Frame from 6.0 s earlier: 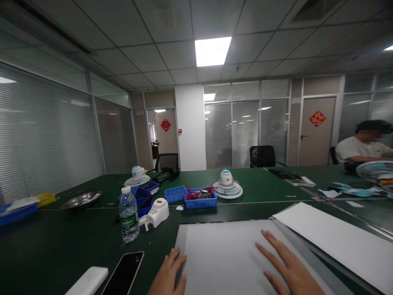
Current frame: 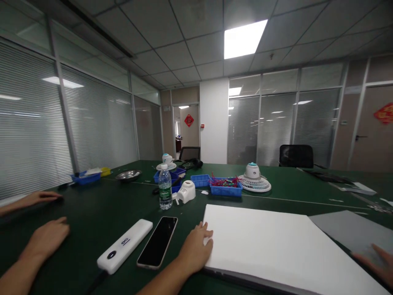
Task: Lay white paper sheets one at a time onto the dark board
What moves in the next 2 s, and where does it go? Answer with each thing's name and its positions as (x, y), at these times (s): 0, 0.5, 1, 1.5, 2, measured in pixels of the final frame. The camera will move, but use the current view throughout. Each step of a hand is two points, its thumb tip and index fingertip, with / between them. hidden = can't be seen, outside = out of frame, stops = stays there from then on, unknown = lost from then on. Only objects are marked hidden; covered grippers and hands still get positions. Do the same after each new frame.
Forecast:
left hand: (211, 243)/(214, 234) (209, 246)/(212, 234) (214, 239)/(215, 228) (219, 241)/(219, 228) (212, 245)/(218, 227)

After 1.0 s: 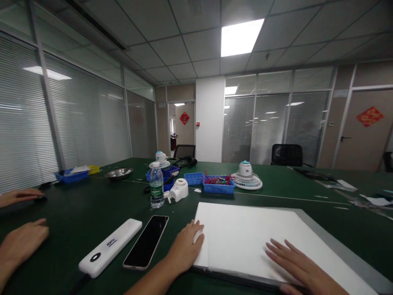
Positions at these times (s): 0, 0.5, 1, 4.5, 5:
right hand: (287, 284)/(270, 255) (331, 245)/(333, 242) unknown

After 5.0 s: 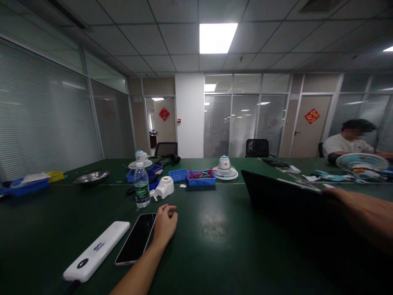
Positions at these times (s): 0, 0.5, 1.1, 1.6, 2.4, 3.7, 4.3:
dark glossy board: hidden (240, 245) (223, 229) (222, 229) (187, 247) (226, 231) (226, 231)
translucent grey sheet: hidden (344, 234) (338, 232) (329, 229) (258, 237) (228, 230) (226, 230)

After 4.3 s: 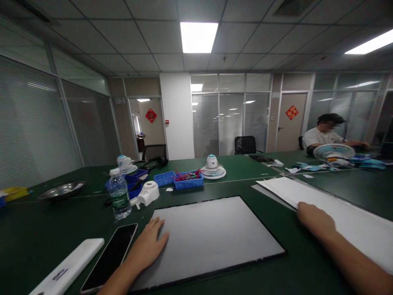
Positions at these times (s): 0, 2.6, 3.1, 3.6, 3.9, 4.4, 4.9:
white paper sheet: (332, 211) (213, 230) (208, 232) (207, 231) (207, 233) (207, 230) (210, 233)
translucent grey sheet: (304, 187) (304, 187) (304, 187) (324, 210) (291, 208) (218, 227) (211, 232)
left hand: (167, 233)/(164, 221) (163, 227)/(163, 218) (160, 232)/(162, 216) (162, 231)/(166, 222) (165, 233)/(166, 221) (167, 237)/(166, 218) (159, 234)/(166, 221)
right hand: (302, 210)/(301, 214) (244, 256)/(229, 246) (261, 214)/(256, 204) (288, 209)/(286, 209) (268, 207)/(265, 207) (243, 261)/(228, 244) (257, 217)/(252, 213)

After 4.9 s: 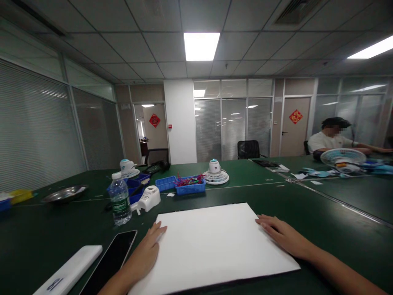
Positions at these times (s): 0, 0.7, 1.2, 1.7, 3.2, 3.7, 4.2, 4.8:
dark glossy board: hidden (222, 276) (226, 268) (215, 268) hidden hidden hidden (204, 243)
white paper sheet: (212, 244) (210, 238) (214, 235) (207, 236) hidden (329, 219) stops
translucent grey sheet: (212, 244) (210, 238) (216, 234) (211, 234) hidden (330, 198) stops
left hand: (158, 243)/(165, 228) (160, 241)/(164, 228) (188, 275)/(188, 273) (185, 264)/(186, 277) (147, 233)/(150, 230) (145, 231)/(149, 230) (163, 241)/(170, 235) (169, 253)/(170, 232)
right hand: (263, 227)/(257, 222) (265, 221)/(261, 203) (273, 225)/(267, 212) (235, 271)/(228, 260) unknown

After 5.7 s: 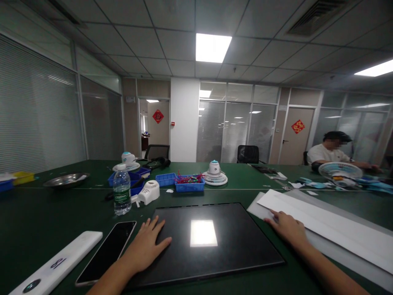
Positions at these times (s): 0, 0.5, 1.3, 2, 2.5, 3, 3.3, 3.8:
translucent grey sheet: (316, 241) (319, 241) (243, 235) (204, 239) stops
translucent grey sheet: hidden hidden (302, 240) (302, 240) (302, 240) (302, 240) (326, 248) (252, 237)
right hand: (268, 218)/(271, 213) (275, 217)/(275, 214) (235, 243)/(232, 235) (236, 249)/(231, 248) (276, 221)/(279, 217) (270, 222)/(273, 217) (272, 219)/(271, 221) (232, 253)/(225, 242)

